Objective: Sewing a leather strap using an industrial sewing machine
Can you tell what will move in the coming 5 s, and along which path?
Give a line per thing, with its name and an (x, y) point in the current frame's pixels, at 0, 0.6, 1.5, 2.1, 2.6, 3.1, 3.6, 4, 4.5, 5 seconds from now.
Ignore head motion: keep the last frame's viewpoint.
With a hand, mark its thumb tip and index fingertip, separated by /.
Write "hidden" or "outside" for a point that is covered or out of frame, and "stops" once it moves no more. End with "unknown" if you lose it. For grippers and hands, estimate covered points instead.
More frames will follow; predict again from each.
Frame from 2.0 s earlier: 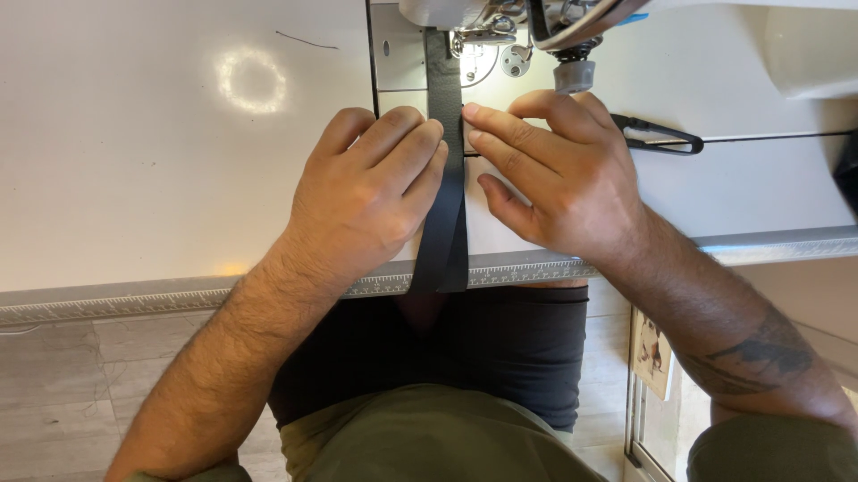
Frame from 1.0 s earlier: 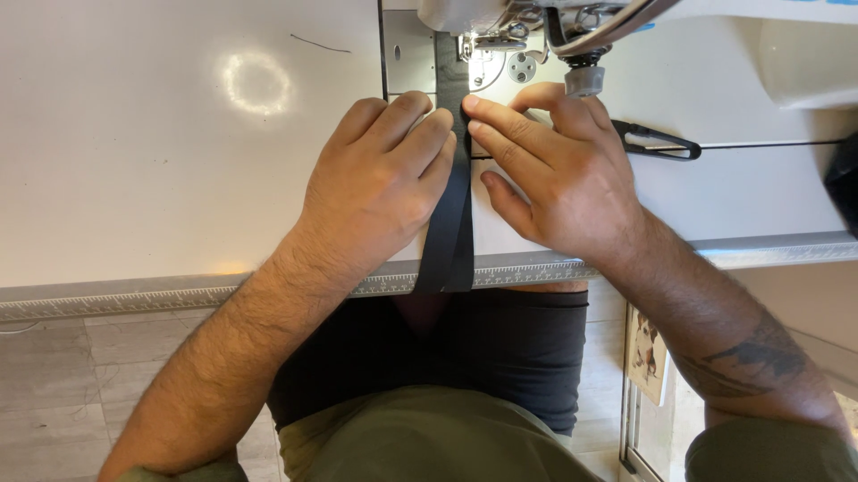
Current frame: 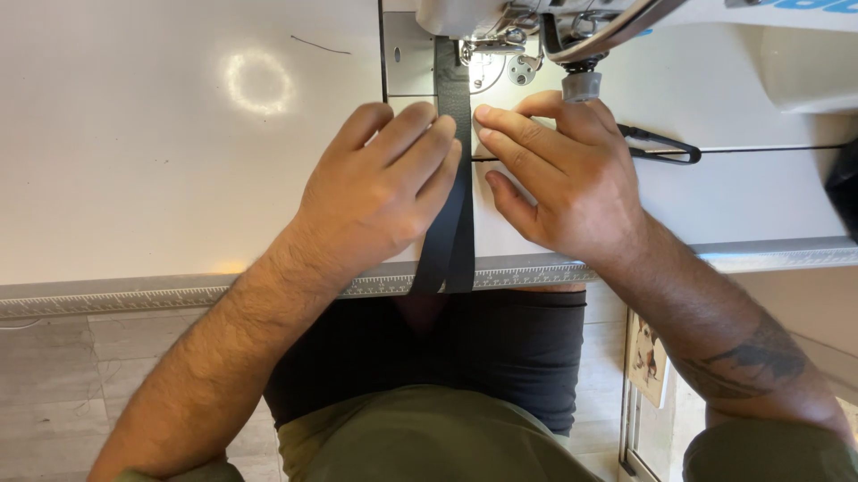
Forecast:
left hand: (441, 135)/(446, 142) (442, 161)/(450, 162) (441, 162)/(450, 157) (431, 136)/(438, 153) (436, 128)/(441, 138) (442, 167)/(450, 169) (441, 168)/(451, 168) (441, 168)/(450, 165) (435, 157)/(442, 158) (438, 150)/(444, 146)

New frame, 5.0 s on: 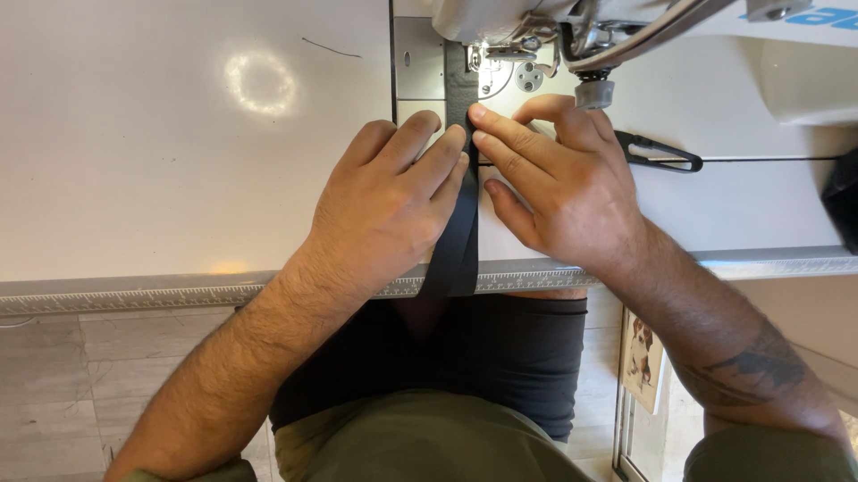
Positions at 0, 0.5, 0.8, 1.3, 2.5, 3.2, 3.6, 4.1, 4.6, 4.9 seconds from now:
left hand: (446, 155)/(452, 151) (444, 139)/(452, 139) (459, 163)/(458, 167) (457, 168)/(458, 169) (448, 172)/(459, 167) (445, 139)/(455, 137) (445, 127)/(453, 128) (449, 182)/(452, 186) (445, 183)/(451, 183) (449, 184)/(454, 176)
right hand: (485, 168)/(477, 132) (484, 169)/(478, 124) (503, 169)/(491, 148) (492, 178)/(480, 154) (491, 183)/(478, 157) (485, 176)/(478, 138) (484, 176)/(480, 126) (495, 177)/(488, 147) (491, 183)/(481, 151) (486, 181)/(475, 151)

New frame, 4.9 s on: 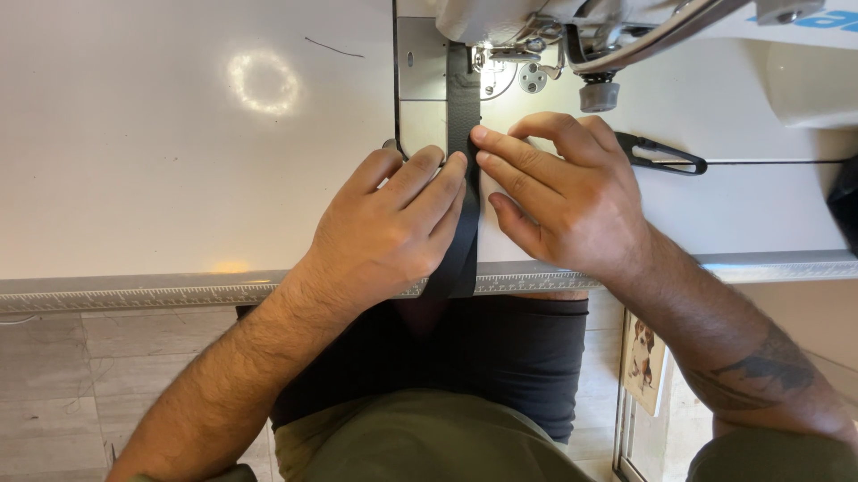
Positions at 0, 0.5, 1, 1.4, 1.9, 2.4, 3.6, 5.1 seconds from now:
left hand: (451, 184)/(456, 176) (449, 166)/(451, 162) (440, 147)/(451, 142) (445, 171)/(448, 175) (448, 180)/(453, 178) (447, 179)/(455, 176) (444, 156)/(457, 151) (457, 162)/(466, 160)
right hand: (489, 181)/(478, 151) (487, 176)/(480, 140) (488, 168)/(481, 123) (497, 166)/(489, 141) (497, 173)/(489, 149) (494, 176)/(481, 149) (489, 173)/(482, 130) (490, 180)/(480, 144)

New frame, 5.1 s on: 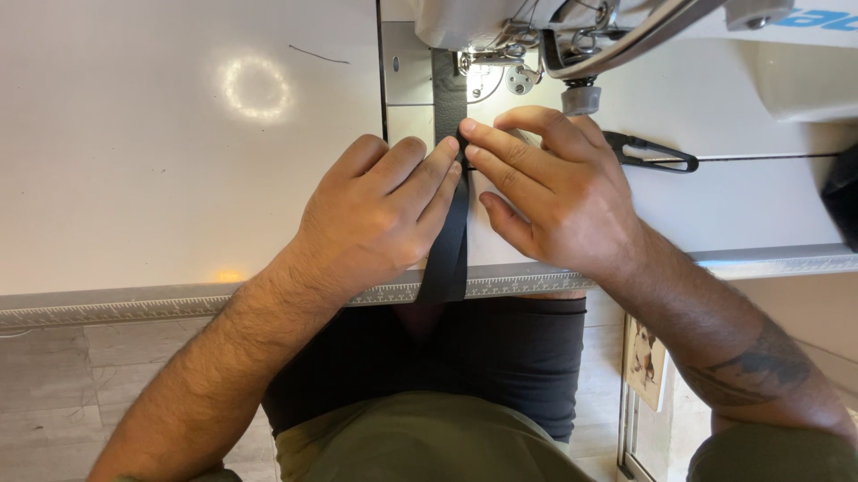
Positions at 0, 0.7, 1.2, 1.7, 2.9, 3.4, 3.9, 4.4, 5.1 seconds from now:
left hand: (444, 166)/(454, 163) (435, 151)/(444, 152) (433, 135)/(445, 130) (445, 158)/(450, 161) (437, 134)/(444, 129) (452, 152)/(445, 161) (439, 154)/(445, 153) (440, 141)/(445, 140) (436, 156)/(438, 164)
right hand: (479, 183)/(468, 147) (477, 176)/(470, 134) (475, 168)/(470, 117) (493, 162)/(485, 135) (474, 169)/(468, 121) (494, 172)/(486, 145) (482, 181)/(470, 152) (475, 176)/(471, 140) (490, 175)/(483, 145)

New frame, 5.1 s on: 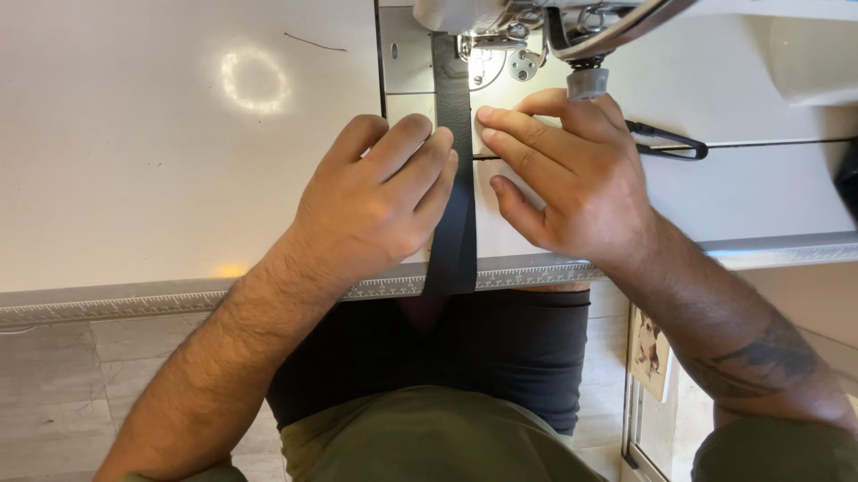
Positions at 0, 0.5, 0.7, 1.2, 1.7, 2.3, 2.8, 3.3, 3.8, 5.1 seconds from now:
left hand: (437, 146)/(439, 154) (451, 148)/(447, 156) (451, 148)/(446, 153) (441, 152)/(444, 150) (434, 144)/(437, 147) (448, 139)/(446, 140) (449, 147)/(449, 143) (442, 134)/(446, 130) (433, 120)/(442, 114) (443, 142)/(449, 131)
right hand: (492, 165)/(485, 134) (493, 168)/(482, 134) (493, 168)/(482, 137) (487, 172)/(466, 142) (479, 173)/(465, 135) (492, 170)/(485, 143) (482, 177)/(468, 152) (479, 176)/(467, 140) (477, 170)/(466, 121) (486, 170)/(470, 136)

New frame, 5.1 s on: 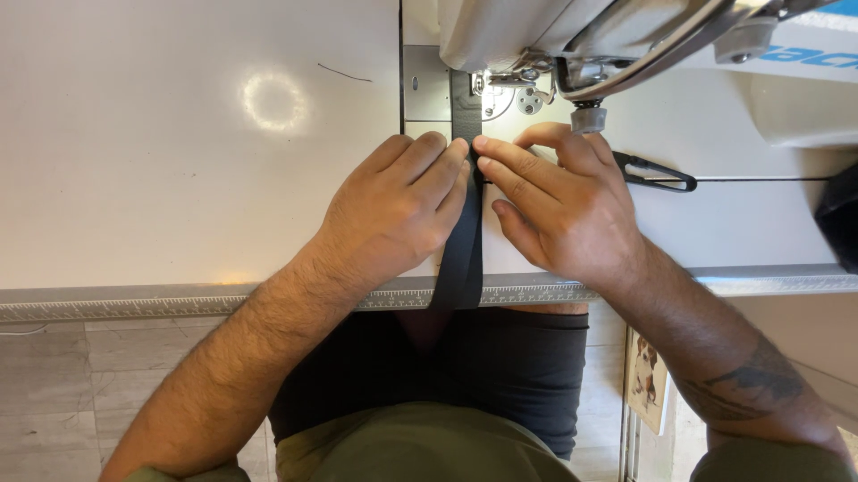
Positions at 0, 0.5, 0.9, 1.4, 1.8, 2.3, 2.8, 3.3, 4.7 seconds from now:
left hand: (456, 163)/(462, 154) (451, 146)/(458, 145) (457, 163)/(458, 164) (451, 164)/(453, 167) (445, 157)/(451, 159) (439, 142)/(449, 146) (457, 151)/(450, 159) (459, 153)/(458, 152) (441, 136)/(450, 138)
right hand: (495, 190)/(481, 159) (492, 184)/(480, 143) (506, 183)/(495, 163) (494, 193)/(481, 163) (491, 187)/(481, 154) (492, 184)/(483, 143) (502, 182)/(495, 160) (493, 188)/(482, 158) (491, 181)/(483, 137)

